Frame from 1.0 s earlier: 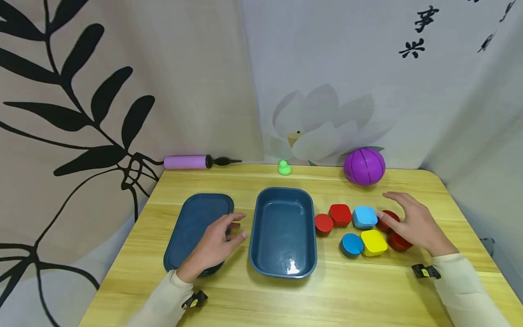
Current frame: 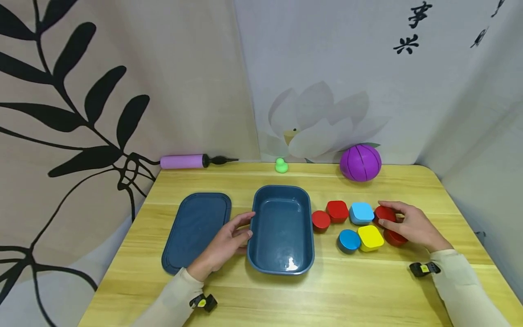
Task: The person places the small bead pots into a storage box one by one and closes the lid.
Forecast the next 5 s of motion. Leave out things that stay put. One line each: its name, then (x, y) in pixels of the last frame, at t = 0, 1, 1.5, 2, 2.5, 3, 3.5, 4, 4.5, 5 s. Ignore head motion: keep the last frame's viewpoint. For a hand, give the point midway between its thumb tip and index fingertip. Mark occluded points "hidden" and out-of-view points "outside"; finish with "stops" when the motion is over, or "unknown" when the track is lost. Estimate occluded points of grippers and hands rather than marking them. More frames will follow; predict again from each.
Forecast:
round red bead pot: (384, 215) (363, 195) (323, 204) (289, 218) (266, 243) (261, 255) stops
right hand: (374, 211) (355, 193) (314, 203) (279, 218) (255, 246) (251, 258) (257, 241) (282, 215) (319, 199) (354, 198)

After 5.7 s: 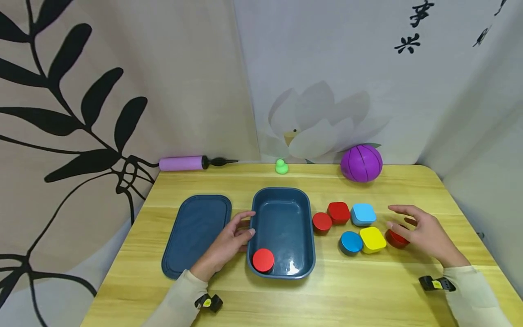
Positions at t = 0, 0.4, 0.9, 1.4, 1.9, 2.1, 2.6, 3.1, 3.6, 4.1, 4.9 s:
round red bead pot: (397, 237) (397, 235) (397, 236) (393, 220) (369, 204) (357, 201) (321, 210) (296, 229) (286, 258) stops
right hand: (382, 214) (388, 225) (387, 230) (385, 218) (361, 201) (349, 198) (312, 208) (287, 228) (275, 261) (276, 264) (292, 237)

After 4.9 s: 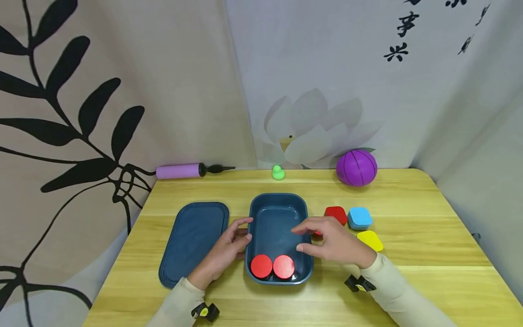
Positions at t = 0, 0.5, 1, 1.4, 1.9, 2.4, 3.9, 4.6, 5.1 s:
square light blue bead pot: (360, 218) (360, 218) (360, 218) (356, 217) (354, 215) (358, 210) (291, 216) (266, 232) (261, 242)
right hand: (290, 241) (321, 214) (335, 209) (345, 212) (347, 216) (351, 208) (282, 214) (260, 233) (256, 244)

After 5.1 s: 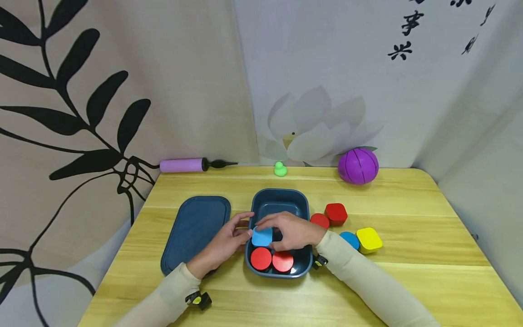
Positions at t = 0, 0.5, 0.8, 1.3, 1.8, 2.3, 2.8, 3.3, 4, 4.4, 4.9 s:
square yellow bead pot: (369, 240) (369, 240) (369, 240) (369, 240) (369, 240) (369, 240) (366, 238) (367, 241) (363, 220) (344, 209) (321, 202)
right hand: (257, 238) (258, 232) (264, 222) (287, 212) (321, 204) (346, 214) (357, 233) (360, 239) (355, 220) (337, 209) (312, 202)

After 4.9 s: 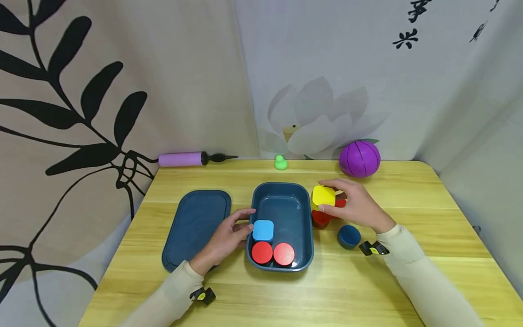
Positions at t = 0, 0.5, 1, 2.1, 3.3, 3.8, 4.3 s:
square yellow bead pot: (324, 197) (296, 202) (283, 220) (284, 232) stops
right hand: (314, 196) (287, 203) (273, 220) (271, 231) (320, 200) (329, 206) (332, 206)

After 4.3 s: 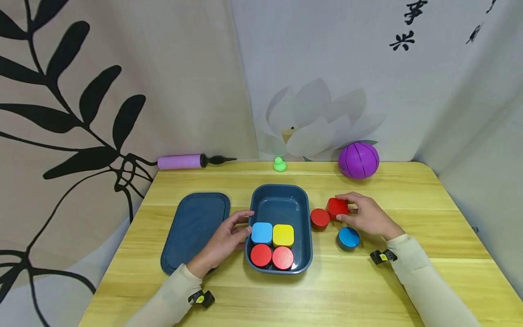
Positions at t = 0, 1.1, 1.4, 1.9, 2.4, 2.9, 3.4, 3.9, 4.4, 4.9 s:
square red bead pot: (337, 208) (326, 193) (312, 192) (284, 196) (265, 209) (263, 214) stops
right hand: (331, 207) (320, 191) (305, 190) (276, 196) (259, 209) (256, 215) (257, 212) (271, 199) (304, 196) (319, 209)

